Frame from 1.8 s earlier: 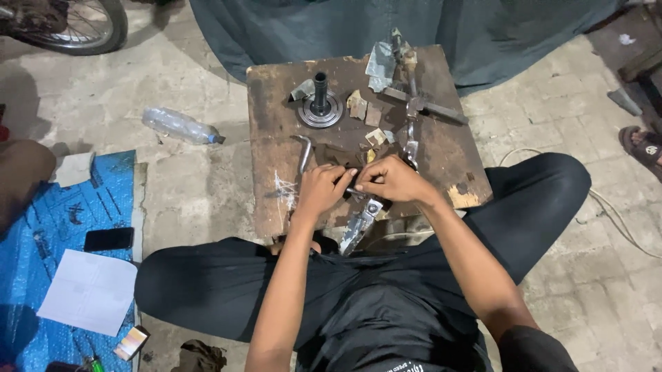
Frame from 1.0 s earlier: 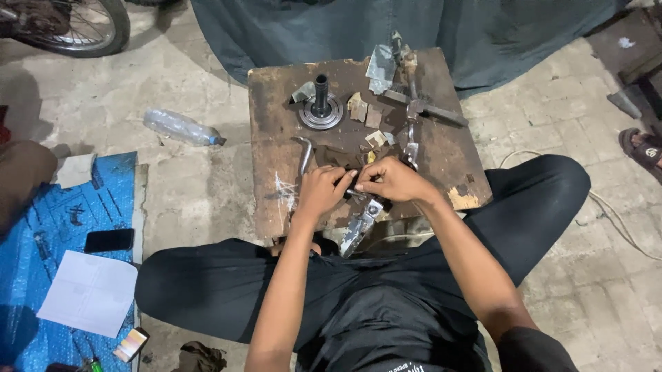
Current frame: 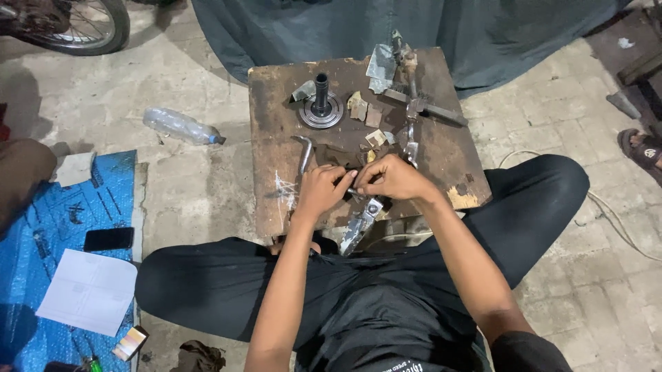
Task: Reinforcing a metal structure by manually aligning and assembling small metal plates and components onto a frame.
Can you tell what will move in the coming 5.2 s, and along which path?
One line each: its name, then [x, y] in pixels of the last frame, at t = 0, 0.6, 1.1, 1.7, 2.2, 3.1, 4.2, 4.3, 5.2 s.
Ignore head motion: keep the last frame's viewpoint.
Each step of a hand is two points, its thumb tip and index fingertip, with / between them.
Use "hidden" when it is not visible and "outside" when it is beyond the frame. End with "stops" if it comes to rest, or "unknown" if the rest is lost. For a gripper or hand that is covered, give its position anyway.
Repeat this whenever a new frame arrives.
left hand: [352, 168]/[337, 187] [353, 168]/[338, 188] [352, 165]/[339, 187] [352, 166]/[340, 187] [350, 171]/[341, 189] [356, 174]/[345, 190] [363, 174]/[347, 188] [370, 175]/[349, 187] [404, 185]/[397, 193]
right hand: [363, 193]/[362, 192] [364, 190]/[364, 190] [363, 187]/[360, 180] [364, 178]/[361, 171] [365, 174]/[361, 169] [364, 185]/[362, 181] [417, 180]/[420, 181] [421, 179]/[422, 179] [430, 183]/[435, 182]

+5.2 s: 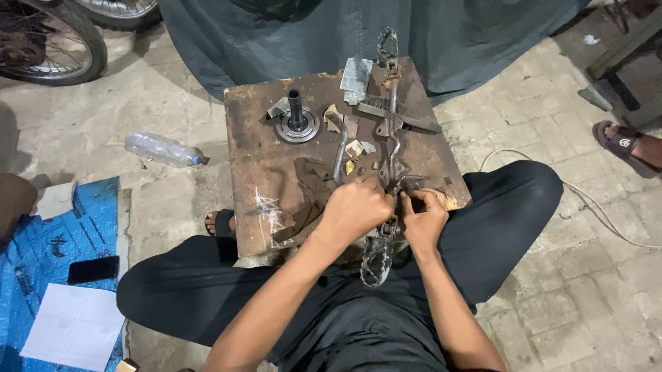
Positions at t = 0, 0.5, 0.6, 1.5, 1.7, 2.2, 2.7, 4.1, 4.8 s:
metal footrest frame with serrated pegs and bent rod: [393, 157] [394, 157] [395, 158] [389, 155] [390, 153] [389, 154] [386, 156] [378, 161] [374, 161]
left hand: [378, 195]/[372, 204] [377, 197]/[374, 203] [376, 197]/[375, 204] [375, 197]/[373, 206] [375, 197]/[374, 203] [373, 195]/[371, 205] [388, 205]/[370, 203] [341, 226]/[324, 215] [329, 223]/[331, 210]
right hand: [407, 190]/[412, 189] [407, 191]/[412, 190] [409, 186]/[414, 187] [406, 183]/[415, 177] [398, 189]/[412, 176] [407, 179]/[412, 177] [417, 179]/[418, 175] [382, 177]/[383, 179] [340, 212]/[338, 209]

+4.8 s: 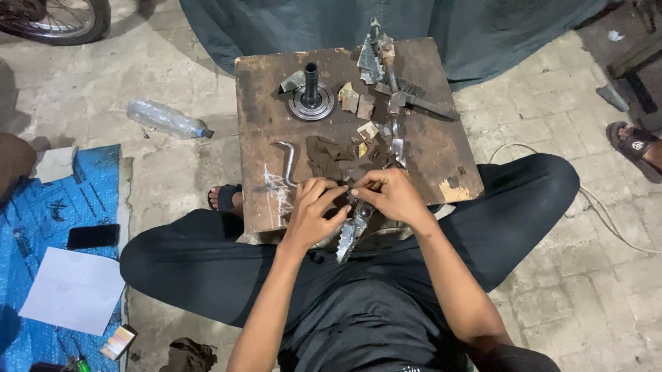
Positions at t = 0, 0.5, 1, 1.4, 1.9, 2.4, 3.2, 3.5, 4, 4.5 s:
thin metal pin: hidden hidden [359, 183] [359, 184] [350, 191] [350, 199] [365, 187] stops
left hand: [347, 203]/[349, 189] [347, 200]/[349, 197] [339, 204]/[343, 199] [344, 204]/[348, 200] [339, 197]/[344, 186] [345, 205]/[346, 189] [345, 203]/[348, 203] [343, 204]/[348, 205] [338, 205]/[342, 207] [347, 205]/[351, 207]
right hand: [358, 193]/[356, 189] [361, 188]/[358, 187] [366, 180]/[364, 180] [366, 181]/[364, 179] [361, 197]/[357, 193] [357, 200]/[354, 202] [378, 177]/[375, 182] stops

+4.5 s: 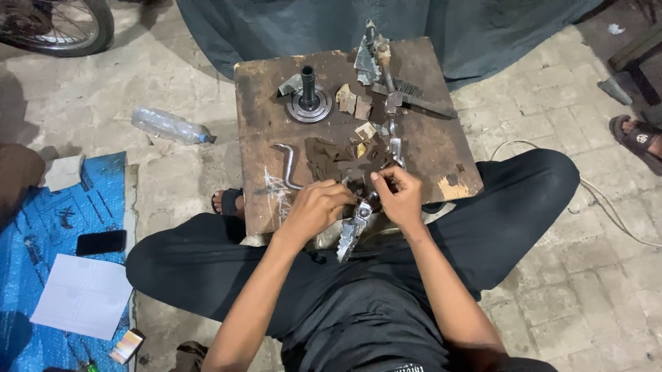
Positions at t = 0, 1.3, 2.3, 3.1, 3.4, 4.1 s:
left hand: [346, 203]/[349, 205] [337, 198]/[346, 199] [323, 190]/[330, 189] [341, 215]/[340, 210] [326, 211]/[329, 207] [329, 206]/[330, 204]

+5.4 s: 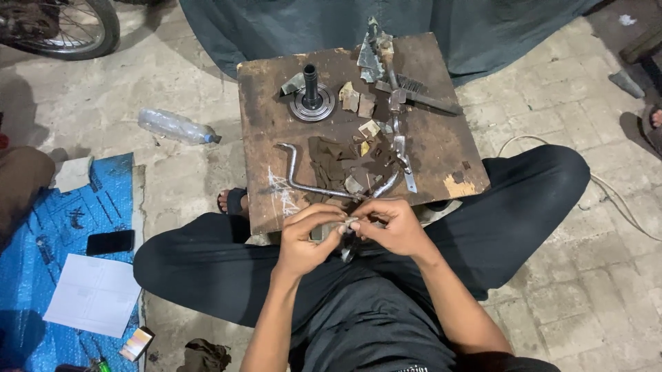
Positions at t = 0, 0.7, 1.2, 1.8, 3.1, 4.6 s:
thin metal pin: [349, 221] [351, 223] [347, 219] [349, 218] [344, 223] [368, 204]
left hand: [343, 224]/[345, 222] [344, 222]/[348, 227] [345, 226]/[344, 216] [343, 227]/[344, 213] [338, 225]/[346, 219] [339, 225]/[332, 199]
right hand: [356, 224]/[354, 222] [355, 220]/[354, 230] [353, 217]/[349, 221] [354, 216]/[354, 228] [351, 228]/[349, 221] [369, 207]/[374, 209]

